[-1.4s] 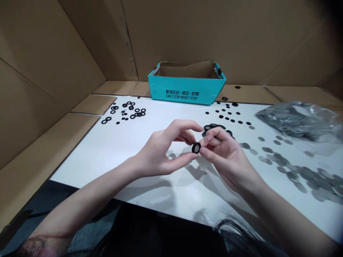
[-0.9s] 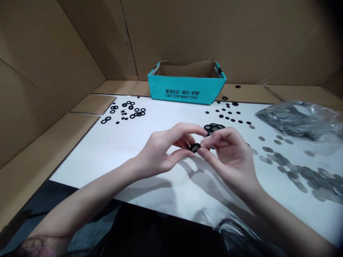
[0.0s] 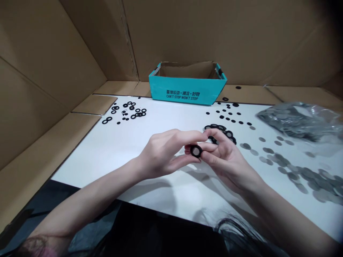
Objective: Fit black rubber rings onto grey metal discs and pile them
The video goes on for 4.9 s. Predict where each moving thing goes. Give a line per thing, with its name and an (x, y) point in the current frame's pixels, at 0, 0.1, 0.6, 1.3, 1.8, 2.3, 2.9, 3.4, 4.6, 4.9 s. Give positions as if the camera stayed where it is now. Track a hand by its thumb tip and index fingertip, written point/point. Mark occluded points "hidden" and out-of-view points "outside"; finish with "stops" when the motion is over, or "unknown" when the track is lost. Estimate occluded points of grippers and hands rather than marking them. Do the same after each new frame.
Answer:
black rubber ring with grey disc inside: (196, 151) (198, 150) (198, 150) (195, 150) (203, 139) (222, 133) hidden hidden hidden hidden
black rubber ring: (109, 119) (109, 119) (109, 119) (109, 119) (109, 119) (105, 114) (108, 110) (128, 107) (163, 115) (199, 145)
grey metal disc: hidden hidden hidden hidden hidden hidden (245, 145) (243, 142) (250, 137) (217, 144)
left hand: (204, 160)/(207, 142) (205, 162)/(209, 142) (208, 162)/(209, 134) (206, 158)/(205, 131) (189, 146)/(187, 124) (116, 113)/(108, 113) (114, 112)/(111, 111) (129, 109)/(131, 108) (166, 118)/(162, 117) (195, 145)/(191, 142)
right hand: (201, 150)/(205, 138) (203, 149)/(203, 138) (202, 148)/(191, 142) (199, 145)/(199, 139) (208, 137)/(213, 131) (231, 136)/(222, 137) (261, 149)/(257, 146) (245, 144)/(244, 139) (249, 139)/(256, 124) (224, 147)/(228, 134)

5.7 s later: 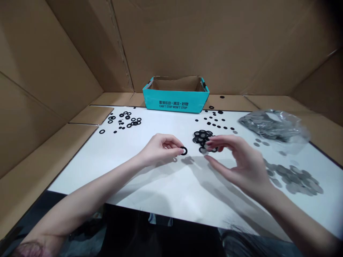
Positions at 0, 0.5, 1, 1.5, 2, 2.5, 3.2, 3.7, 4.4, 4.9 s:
black rubber ring: (183, 151) (181, 152) (178, 150) (179, 146) (177, 152) stops
grey metal disc: (207, 146) (186, 152) (182, 152) (184, 149) (181, 155) stops
left hand: (185, 152)/(182, 150) (186, 153)/(184, 152) (187, 155)/(184, 151) (187, 150)/(187, 143) (182, 155)/(189, 142) (184, 157)/(187, 139) (183, 159)/(188, 144) (183, 159)/(187, 145) (182, 158)/(187, 146) (180, 161)/(187, 150)
right hand: (209, 153)/(210, 141) (193, 154)/(183, 149) (185, 153)/(185, 146) (185, 151)/(190, 143) (184, 157)/(189, 150) (188, 159)/(191, 153) (186, 160)/(191, 154) (185, 156)/(194, 152) (185, 156)/(197, 155) (184, 156)/(194, 157)

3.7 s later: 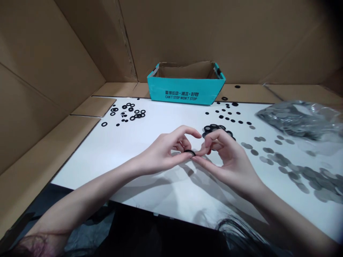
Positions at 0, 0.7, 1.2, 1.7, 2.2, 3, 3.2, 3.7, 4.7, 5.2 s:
black rubber ring: (190, 153) (190, 153) (189, 154) (187, 156) (187, 157) (194, 151) (192, 153) (198, 150) (197, 149) (193, 148)
grey metal disc: (190, 153) (190, 154) (189, 155) (187, 157) (187, 158) (194, 152) (192, 154) (198, 150) (197, 149) (193, 149)
left hand: (193, 158)/(199, 141) (192, 157)/(198, 143) (188, 160)/(199, 147) (186, 161)/(198, 150) (189, 163)/(198, 148) (195, 157)/(197, 133) (194, 160)/(196, 140) (200, 158)/(205, 137) (198, 159)/(202, 128) (195, 152)/(195, 134)
right hand: (195, 154)/(207, 150) (195, 154)/(210, 154) (194, 154)/(207, 156) (193, 157)/(205, 158) (193, 159)/(209, 160) (197, 151)/(213, 147) (194, 152)/(216, 151) (199, 150)/(210, 148) (202, 148)/(208, 143) (196, 151)/(213, 145)

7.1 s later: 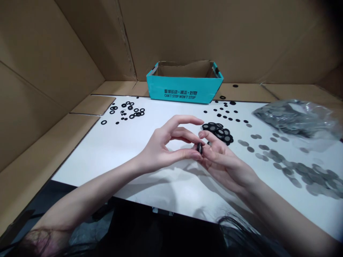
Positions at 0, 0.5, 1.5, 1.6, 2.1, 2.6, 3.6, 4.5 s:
black rubber ring: (199, 148) (195, 152) (221, 129) (220, 130) hidden hidden hidden hidden
grey metal disc: (199, 148) (195, 152) (221, 129) (220, 130) hidden hidden hidden hidden
black rubber ring: hidden hidden hidden hidden hidden (132, 107) (130, 104) (185, 137)
grey metal disc: hidden hidden hidden hidden (242, 137) (244, 139) (252, 133) (187, 137)
left hand: (205, 156)/(201, 126) (197, 150)/(201, 133) (154, 113)/(152, 99) (141, 110)/(139, 98) (124, 115)/(125, 112) (131, 108)/(135, 106) (129, 104)/(129, 105) (185, 140)/(186, 129)
right hand: (200, 146)/(201, 138) (192, 151)/(208, 141) (221, 129)/(224, 121) (224, 128)/(226, 121) (247, 139)/(247, 135) (243, 142)/(244, 137) (254, 132)/(256, 133) (190, 135)/(190, 124)

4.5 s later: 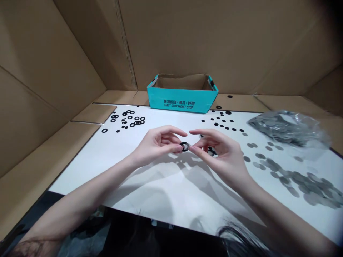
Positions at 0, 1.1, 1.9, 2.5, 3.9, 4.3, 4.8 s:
black rubber ring: (184, 146) (186, 151) stops
grey metal disc: (186, 146) (187, 152) (187, 154) (185, 154) stops
left hand: (185, 150)/(185, 139) (189, 152)/(183, 143) (189, 154)/(183, 147) (184, 154)/(186, 151) (188, 155)/(187, 144) (183, 158)/(189, 147) (185, 154)/(190, 147)
right hand: (189, 145)/(189, 134) (188, 154)/(198, 141) (189, 155)/(202, 145) (189, 155)/(197, 143) (189, 152)/(200, 145) (188, 154)/(197, 149) (189, 154)/(199, 148)

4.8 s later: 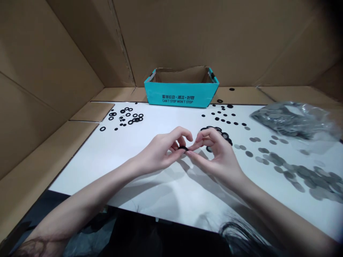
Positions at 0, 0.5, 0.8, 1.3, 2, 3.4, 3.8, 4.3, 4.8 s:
black rubber ring: (183, 148) (182, 150) (182, 151) (183, 151) (189, 149) (188, 149) (190, 151) (192, 150) (216, 130)
grey metal disc: (183, 149) (182, 150) (182, 152) (183, 152) (190, 149) (188, 149) (191, 151) (193, 150) (216, 130)
left hand: (183, 150)/(189, 143) (183, 153)/(189, 144) (181, 155)/(189, 149) (185, 155)/(188, 144) (193, 157)/(199, 139) (196, 161)/(198, 133) (193, 162)/(205, 135) (183, 155)/(191, 121) (132, 109)/(130, 97)
right hand: (188, 151)/(198, 144) (186, 152)/(197, 144) (187, 152)/(199, 147) (188, 150)/(203, 145) (191, 147)/(198, 143) (192, 145)/(199, 142) (189, 151)/(194, 140) (192, 148)/(198, 137) (219, 128)/(217, 128)

